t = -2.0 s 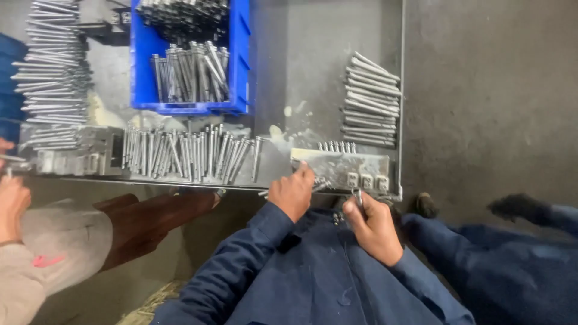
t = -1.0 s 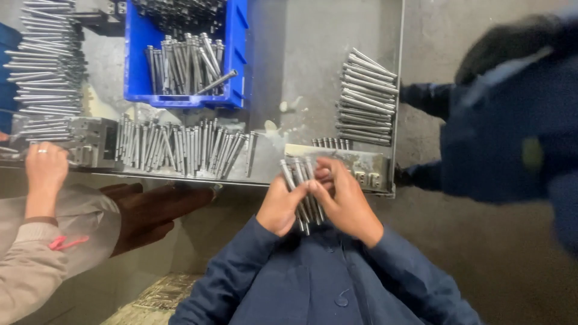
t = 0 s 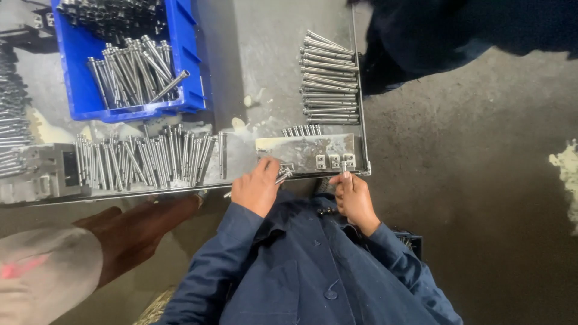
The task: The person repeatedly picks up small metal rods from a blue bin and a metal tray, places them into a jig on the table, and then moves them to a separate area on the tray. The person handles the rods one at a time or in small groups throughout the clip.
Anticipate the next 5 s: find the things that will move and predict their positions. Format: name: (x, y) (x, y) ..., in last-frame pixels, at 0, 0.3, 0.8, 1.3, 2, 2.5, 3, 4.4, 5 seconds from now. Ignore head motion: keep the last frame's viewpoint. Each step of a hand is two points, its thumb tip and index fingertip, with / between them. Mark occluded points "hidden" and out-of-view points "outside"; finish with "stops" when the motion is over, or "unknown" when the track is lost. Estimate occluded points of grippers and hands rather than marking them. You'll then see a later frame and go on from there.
small bunch of steel rods: (275, 180) (285, 173) (283, 173) (284, 172) (285, 171) (284, 171) (284, 174) (265, 168) (297, 176)
steel rod with head: (345, 173) (348, 184) (347, 169) (347, 171) (347, 172) (345, 169) (338, 176) (298, 94) (317, 85)
left hand: (279, 183)/(275, 167) (282, 170)/(282, 162) (278, 170)/(281, 161) (278, 169)/(281, 160) (279, 167)/(281, 160) (279, 165)/(279, 164) (280, 166)/(280, 168) (278, 165)/(276, 165) (304, 164)/(305, 145)
right hand: (348, 174)/(331, 183) (355, 174)/(337, 197) (349, 166)/(334, 178) (350, 171)/(334, 183) (350, 166)/(338, 182) (347, 166)/(339, 180) (338, 178)/(334, 200) (305, 98)/(303, 94) (310, 160)/(315, 143)

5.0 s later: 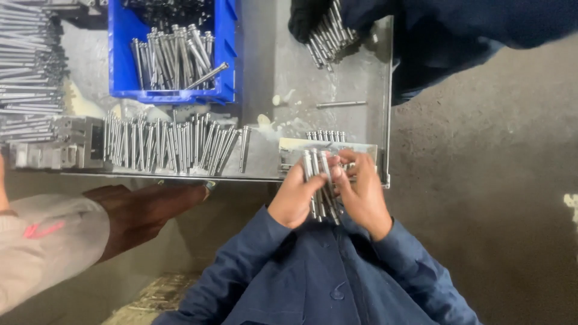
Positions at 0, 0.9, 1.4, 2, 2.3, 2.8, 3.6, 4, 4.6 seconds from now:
small bunch of steel rods: (318, 185) (295, 176) (305, 182) (295, 174) (291, 182) (288, 188) (327, 186) (308, 169) (326, 179)
steel rod with head: (329, 181) (371, 182) (359, 192) (367, 142) (375, 152) (348, 151) (363, 117) stops
steel rod with head: hidden hidden hidden hidden hidden hidden (363, 171) (374, 184) (377, 185)
left hand: (327, 174)/(329, 155) (309, 172)/(312, 166) (304, 176)/(306, 170) (315, 173)/(316, 170) (308, 171)/(314, 174) (290, 165)/(298, 163) (339, 171)/(346, 157) (315, 176)/(309, 163) (323, 181)/(328, 171)
right hand: (335, 171)/(341, 155) (374, 183)/(356, 187) (363, 189)/(352, 209) (354, 143)/(361, 139) (362, 152)/(370, 147) (341, 155)/(346, 150) (354, 180)/(351, 177) (374, 188)/(360, 191) (378, 180)/(360, 192)

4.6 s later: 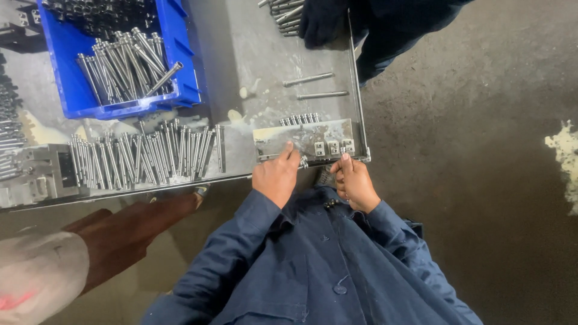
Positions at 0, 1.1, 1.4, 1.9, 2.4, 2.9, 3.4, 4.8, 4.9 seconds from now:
small bunch of steel rods: (294, 163) (295, 165) (276, 165) (276, 172) (275, 172) (265, 160) (295, 167) (285, 161) (287, 160)
steel rod with head: (344, 161) (344, 117) (313, 118) (305, 122) (306, 127) (320, 113) (322, 94) stops
steel rod with head: hidden hidden hidden hidden hidden hidden (311, 156) (344, 160) (345, 159)
left hand: (291, 166)/(293, 155) (297, 172)/(300, 155) (280, 169)/(278, 156) (283, 177)/(278, 160) (278, 179)/(277, 163) (283, 158)/(278, 155) (312, 154)/(315, 143) (288, 168)/(286, 154) (288, 164)/(287, 155)
right hand: (347, 156)/(332, 171) (332, 118)/(333, 116) (298, 122)/(303, 115) (292, 128)/(298, 123) (298, 131)/(299, 126) (323, 116)/(319, 110) (310, 158)/(313, 143) (347, 156)/(333, 171) (347, 156)/(334, 170)

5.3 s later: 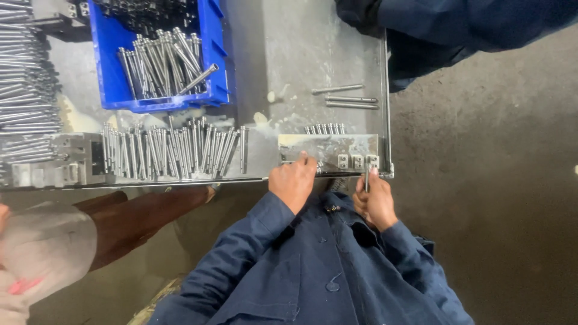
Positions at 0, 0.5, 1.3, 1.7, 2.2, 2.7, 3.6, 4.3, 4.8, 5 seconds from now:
small bunch of steel rods: (311, 167) (310, 170) (314, 170) (315, 171) (317, 171) (283, 173) hidden (111, 68) (160, 95) (186, 109)
steel rod with head: (351, 106) (351, 106) (351, 106) (351, 106) (351, 106) (351, 106) hidden (328, 98) (382, 125) (360, 173)
steel rod with head: (368, 176) (367, 178) (368, 181) (364, 176) (320, 99) (147, 69) (91, 85) (94, 67) (95, 57) (113, 62)
left hand: (304, 167)/(307, 167) (305, 165)/(306, 167) (305, 167)/(309, 162) (302, 162)/(308, 159) (315, 172)/(312, 157) (304, 178)/(303, 187) (310, 171)/(308, 155) (128, 83)/(106, 85) (98, 77)/(88, 82) (126, 70)/(111, 75)
right hand: (376, 169)/(357, 189) (368, 172)/(356, 179) (369, 167)/(349, 180) (368, 172)/(353, 183) (309, 114)/(313, 111) (154, 46)/(155, 29) (198, 32)/(193, 23) (337, 103)/(346, 100) (375, 131)/(379, 134) (362, 175)/(354, 184)

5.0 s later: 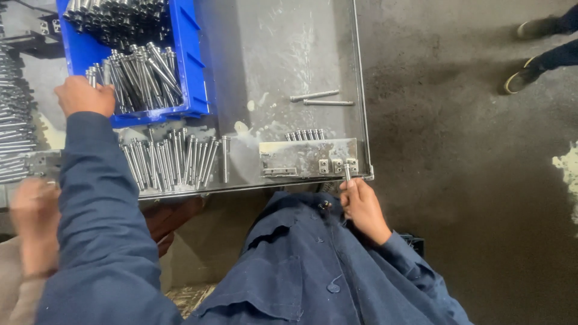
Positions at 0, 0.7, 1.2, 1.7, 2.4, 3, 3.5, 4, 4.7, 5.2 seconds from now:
small bunch of steel rods: (169, 122) (256, 167) (294, 173) (301, 172) (293, 163) (296, 170) (293, 187) (293, 185) (288, 176) hidden
steel rod with head: (348, 178) (358, 179) (357, 174) (360, 170) (339, 106) (345, 109) stops
steel rod with head: hidden hidden hidden hidden hidden (369, 158) (366, 186) (366, 182) (355, 147) (337, 150)
left hand: (107, 84)/(92, 90) (268, 163)/(264, 160) (300, 171)/(299, 167) (303, 167)/(304, 166) (297, 142)/(309, 138) (304, 177)/(304, 167) (301, 191)/(291, 185) (308, 192)/(294, 182) (306, 180)/(294, 171) (294, 168)/(293, 161)
right hand: (350, 180)/(342, 189) (359, 177)/(346, 195) (358, 175)/(349, 192) (364, 174)/(353, 189) (360, 99)/(363, 97) (374, 154)/(362, 168) (369, 190)/(360, 197) (367, 183)/(352, 198) (342, 148)/(349, 145) (327, 154)/(328, 146)

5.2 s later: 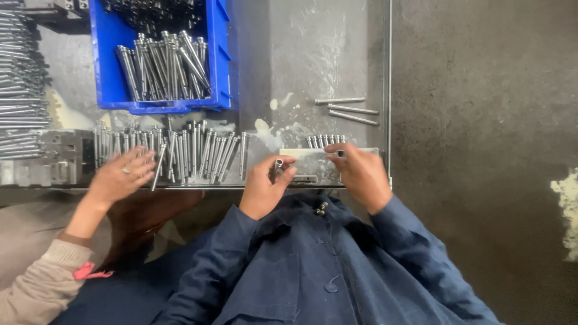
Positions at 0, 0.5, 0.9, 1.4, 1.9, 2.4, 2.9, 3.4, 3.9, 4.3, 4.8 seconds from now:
steel rod with head: (340, 154) (337, 90) (349, 83) stops
steel rod with head: (278, 168) (294, 182) (358, 176) (385, 183) (366, 178) (368, 179) (392, 165) (348, 138) (354, 95) (343, 99) (343, 99)
large bunch of steel rods: (221, 156) (221, 156) (221, 156) (221, 156) (221, 156) (233, 138) (233, 138) (219, 135) (205, 130) (231, 145) (292, 176)
left hand: (295, 168)/(295, 161) (286, 153)/(290, 150) (324, 170)/(332, 164) (215, 143)/(209, 138) (239, 143)/(194, 125) (243, 141)/(200, 123) (242, 140)/(199, 123) (220, 143)/(207, 118) (218, 125)/(188, 116) (235, 127)/(227, 123) (295, 157)/(284, 150)
right hand: (330, 157)/(331, 149) (340, 93)/(342, 86) (357, 179)/(347, 179) (390, 179)/(377, 180) (369, 181)/(352, 185) (371, 178)/(358, 192) (394, 174)/(374, 179) (333, 142)/(340, 136) (349, 97)/(350, 94) (345, 105)/(344, 114) (361, 178)/(351, 175)

